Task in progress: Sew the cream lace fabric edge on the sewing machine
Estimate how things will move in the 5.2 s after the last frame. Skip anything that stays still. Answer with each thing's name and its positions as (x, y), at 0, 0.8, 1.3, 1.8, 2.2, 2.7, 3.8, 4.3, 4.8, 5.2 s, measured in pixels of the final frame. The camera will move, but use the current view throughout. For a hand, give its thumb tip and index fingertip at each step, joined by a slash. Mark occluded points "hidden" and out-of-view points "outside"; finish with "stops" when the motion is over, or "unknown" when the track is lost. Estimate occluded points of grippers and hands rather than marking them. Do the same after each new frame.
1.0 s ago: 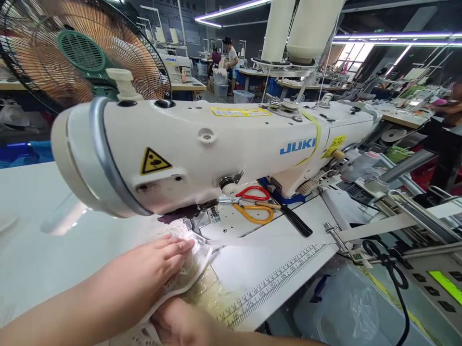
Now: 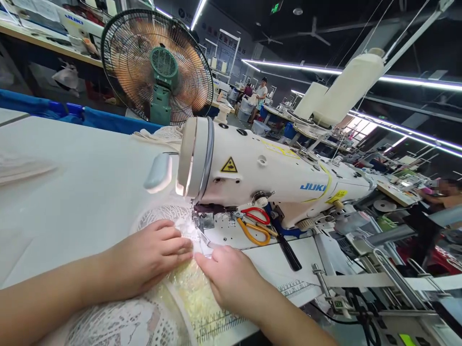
cream lace garment piece: (148, 279) (130, 272) (130, 263) (132, 267) (136, 269) (157, 272) (166, 261) (172, 253) (174, 245) (174, 243)
left hand: (176, 261)/(196, 264) (168, 222)/(188, 230) (164, 214)/(181, 222) (181, 217)/(168, 225) (167, 213)/(165, 219) (166, 239)/(173, 242) (163, 227)/(182, 222) (161, 269)/(173, 232) (149, 255)/(166, 211) (157, 225)/(167, 202)
right hand: (209, 281)/(193, 256) (193, 270)/(193, 239) (194, 271)/(193, 239) (152, 335)/(165, 268) (137, 328)/(145, 288) (179, 289)/(177, 298) (192, 264)/(192, 272) (200, 279)/(198, 276) (203, 271)/(194, 257) (203, 271)/(194, 231)

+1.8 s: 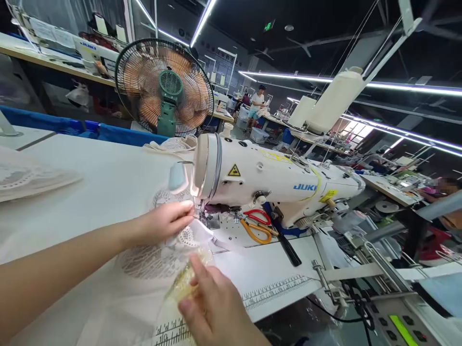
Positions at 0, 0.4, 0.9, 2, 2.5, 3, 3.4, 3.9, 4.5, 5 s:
cream lace garment piece: (155, 258) (158, 261) (173, 265) (179, 257) (185, 250) (185, 244) (186, 242) (190, 232) (190, 228) (185, 228)
left hand: (193, 216)/(182, 224) (181, 213)/(179, 219) (179, 237)/(184, 241) (177, 227)/(191, 223) (176, 263)/(185, 232) (164, 252)/(177, 214) (171, 225)/(177, 206) (179, 216)/(171, 216) (182, 208)/(179, 209) (188, 301)/(192, 298)
right hand: (173, 315)/(181, 260) (160, 310)/(164, 278) (193, 279)/(192, 287) (202, 259)/(203, 267) (210, 272)/(208, 270) (213, 265)/(204, 254) (212, 265)/(202, 231) (219, 270)/(205, 239) (222, 270)/(205, 251) (239, 293)/(221, 291)

